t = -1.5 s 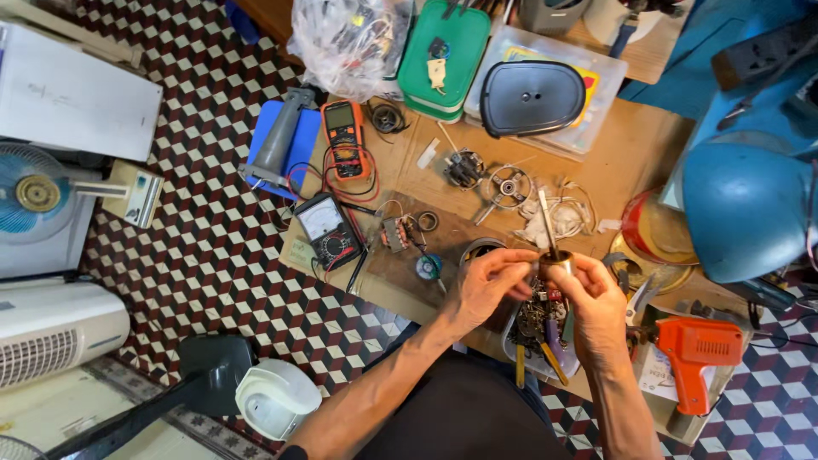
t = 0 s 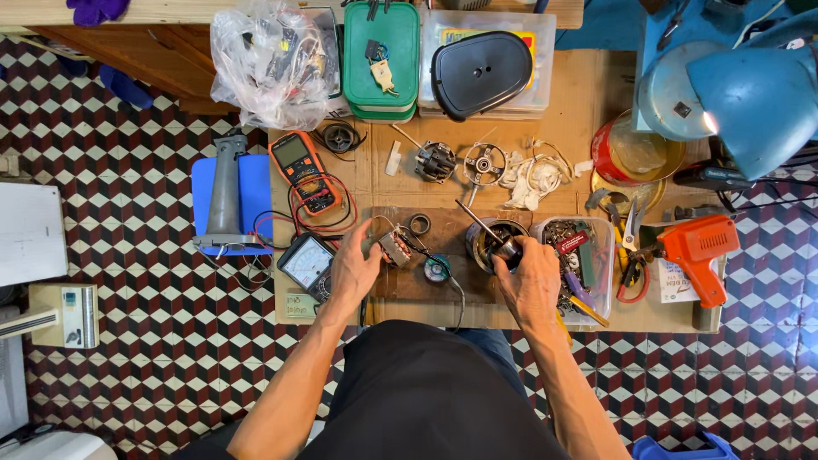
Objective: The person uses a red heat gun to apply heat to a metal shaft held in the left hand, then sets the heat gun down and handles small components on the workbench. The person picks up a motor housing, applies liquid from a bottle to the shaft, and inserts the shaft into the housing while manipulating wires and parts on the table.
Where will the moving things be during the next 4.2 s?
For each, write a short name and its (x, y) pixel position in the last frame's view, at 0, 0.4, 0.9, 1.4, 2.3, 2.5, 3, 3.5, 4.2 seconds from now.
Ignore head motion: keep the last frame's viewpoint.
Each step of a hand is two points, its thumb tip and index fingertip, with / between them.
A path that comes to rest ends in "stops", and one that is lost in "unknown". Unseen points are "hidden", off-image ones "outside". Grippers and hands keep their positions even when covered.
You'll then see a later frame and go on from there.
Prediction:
motor stator with copper windings: (395, 247) (394, 249) (413, 267) (482, 305) (617, 261) (632, 257) (609, 253) (397, 271) (389, 273)
left hand: (377, 245)/(366, 220) (406, 270)/(379, 229) (400, 298)/(398, 244) (461, 355)/(497, 304) (483, 149)/(488, 127) (490, 136)/(498, 114) (497, 204)/(502, 206) (356, 251)/(399, 253) (353, 245)/(403, 262)
right hand: (497, 262)/(515, 240) (495, 261)/(525, 229) (440, 289)/(467, 246) (468, 335)/(515, 259) (668, 280)/(636, 241) (684, 269)/(642, 234) (644, 265)/(626, 228) (408, 302)/(439, 243) (490, 265)/(506, 245)

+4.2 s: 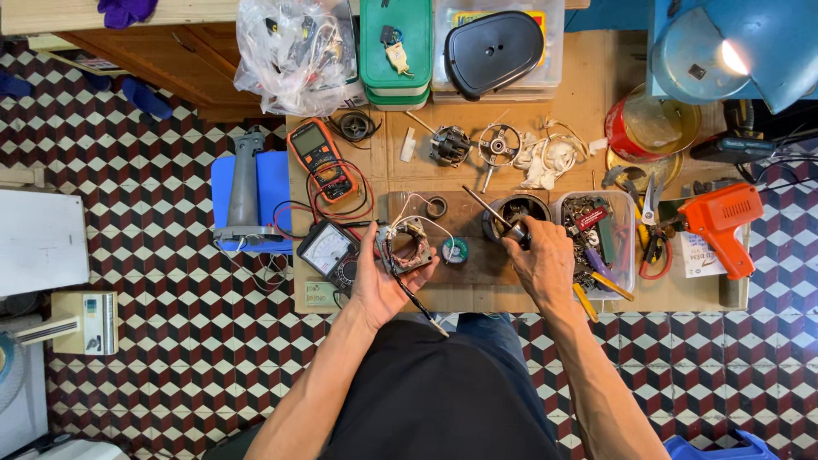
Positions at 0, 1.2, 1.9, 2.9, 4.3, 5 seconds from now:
metal rotor with long shaft: (516, 231) (553, 243) (598, 234) (602, 242) (593, 198) (569, 214)
motor stator with copper windings: (405, 250) (424, 246) (440, 230) stops
small white wiping rag: (538, 175) (538, 175) (538, 175) (545, 170) (564, 183) (560, 189)
left hand: (369, 225)/(419, 241) (418, 221)/(406, 235) (480, 158)/(515, 108) (557, 165)/(555, 165) (582, 173)/(579, 167) (548, 176)/(563, 183)
right hand: (505, 243)/(522, 222) (548, 246)/(558, 235) (612, 227)/(599, 222) (631, 239)/(609, 234) (608, 204)/(606, 192) (570, 224)/(580, 210)

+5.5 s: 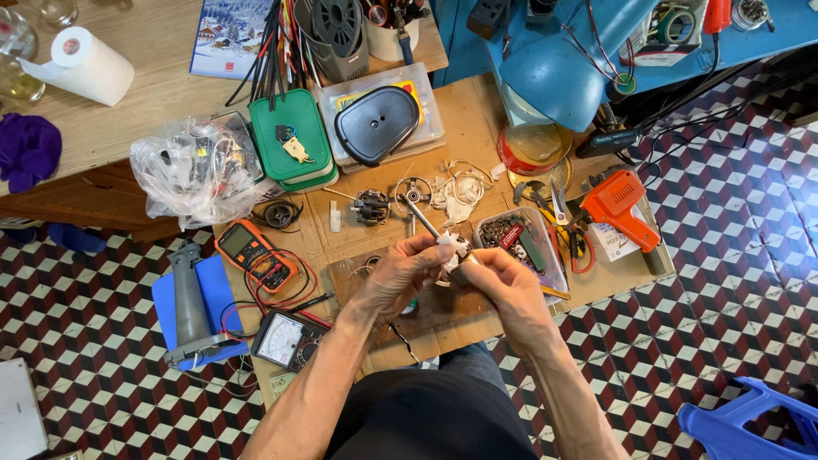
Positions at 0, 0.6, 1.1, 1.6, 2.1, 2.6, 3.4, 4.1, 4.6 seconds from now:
metal rotor with long shaft: (458, 264) (443, 274) (453, 280) (485, 279) (508, 238) (510, 236) (498, 217) (500, 219) (519, 244)
small white wiping rag: (451, 249) (428, 260) (419, 245) (439, 207) (452, 194) stops
left hand: (443, 249)/(448, 249) (424, 250)/(429, 256) (414, 243)/(419, 242) (432, 212)/(436, 217) (396, 194)/(396, 173) (402, 192)/(402, 187) (417, 203)/(414, 198) (410, 203)/(411, 203) (392, 205)/(393, 201)
right hand: (469, 267)/(464, 262) (449, 289)/(450, 276) (438, 296)/(460, 264) (503, 265)/(488, 277) (517, 229)/(507, 235) (516, 230)/(512, 231) (488, 227)/(501, 208) (489, 230)/(501, 211) (523, 239)/(523, 233)

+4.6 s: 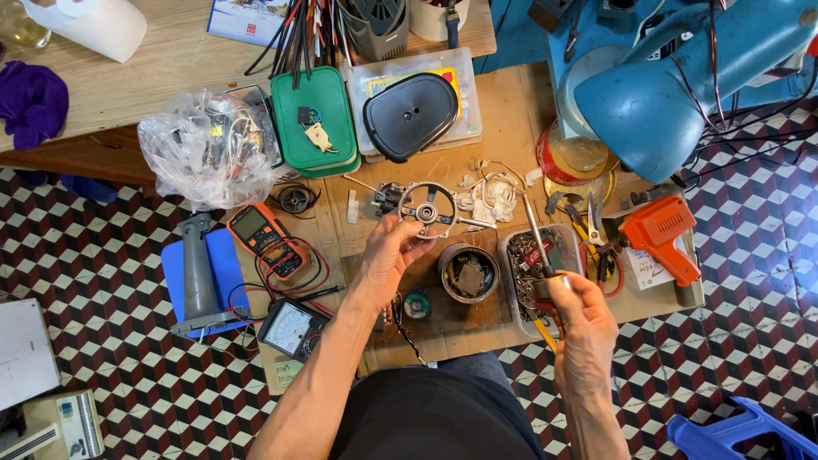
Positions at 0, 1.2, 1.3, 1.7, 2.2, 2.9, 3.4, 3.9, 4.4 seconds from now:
metal rotor with long shaft: (551, 286) (464, 277) (464, 277) (464, 277) (464, 277) (464, 277) (464, 277) hidden hidden
round metal motor end housing: (427, 211) (375, 253) (378, 250) (404, 236) (438, 243) (433, 274) (428, 260) (448, 238) (451, 237)
left hand: (416, 223)/(417, 215) (362, 267)/(367, 255) (364, 263)/(371, 253) (394, 244)/(394, 234) (431, 262)/(426, 249) (433, 293)/(428, 281) (426, 280)/(421, 268) (440, 258)/(437, 247) (444, 257)/(442, 245)
right hand: (557, 283)/(556, 272) (552, 313)/(544, 306) (582, 305)/(565, 309) (678, 195)/(692, 158) (679, 96)/(687, 64) (564, 187)/(554, 208) (642, 189)/(630, 193) (660, 198)/(641, 198) (640, 180)/(626, 174)

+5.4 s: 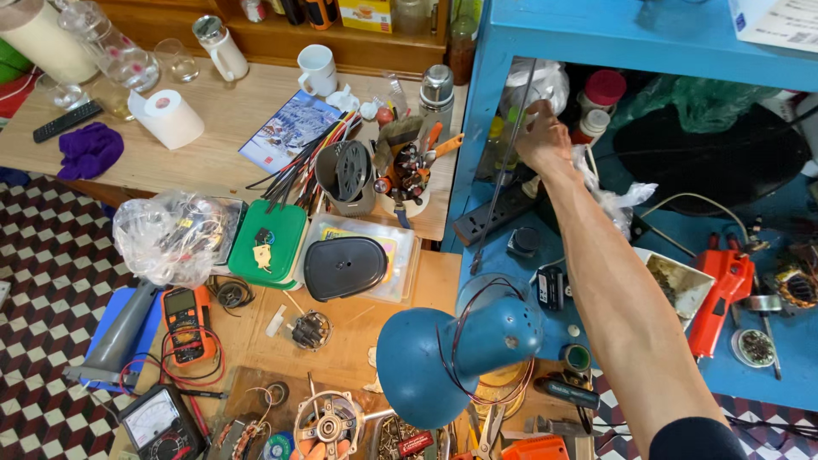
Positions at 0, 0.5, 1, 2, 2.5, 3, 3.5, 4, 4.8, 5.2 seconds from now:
round metal motor end housing: hidden hidden (325, 402) (328, 411) (325, 415) (325, 415) (329, 418) stops
clear oil bottle with green cap: hidden (555, 128) (490, 234) outside outside outside outside outside outside outside
right hand: (510, 134)/(533, 114) (546, 124)/(563, 115) (692, 427)/(704, 423) outside outside outside outside outside outside outside

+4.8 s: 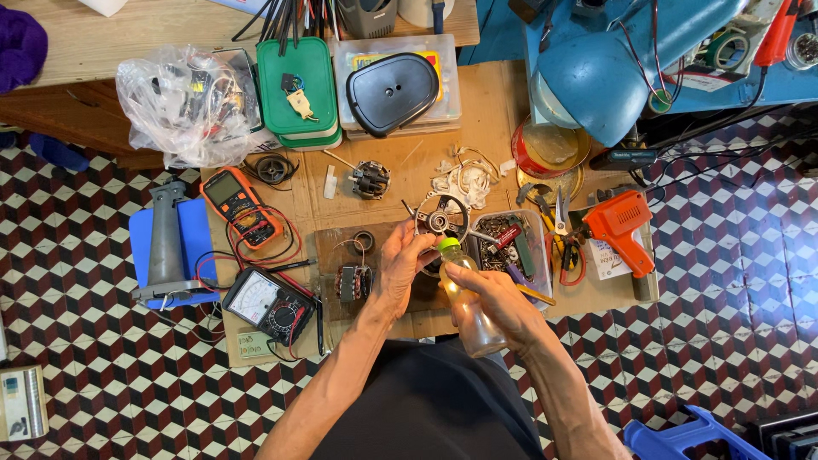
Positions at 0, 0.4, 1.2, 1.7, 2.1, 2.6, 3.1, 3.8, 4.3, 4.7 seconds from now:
metal rotor with long shaft: hidden hidden (441, 259) (441, 259) (443, 259) (493, 272) (454, 259) (449, 256) (433, 238) (425, 246)
round metal motor end housing: (440, 221) (439, 221) (354, 228) (355, 226) (357, 220) (367, 222) (376, 222) (380, 223) stops
clear oil bottle with green cap: (469, 299) (468, 299) (453, 155) (434, 157) (427, 162) stops
left hand: (429, 236)/(431, 221) (428, 235)/(432, 222) (348, 245)/(349, 233) (350, 248)/(345, 235) (351, 239)/(350, 226) (358, 240)/(360, 226) (368, 242)/(366, 224) (370, 243)/(366, 222) (374, 245)/(360, 216) (376, 245)/(367, 213)
right hand: (455, 266)/(455, 299) (456, 267)/(454, 299) (435, 164)/(454, 138) (438, 168)/(448, 127) (434, 272)/(455, 246) (478, 289)/(488, 263) (441, 282)/(456, 246) (438, 278)/(453, 243) (426, 262)/(438, 227) (421, 270)/(431, 235)

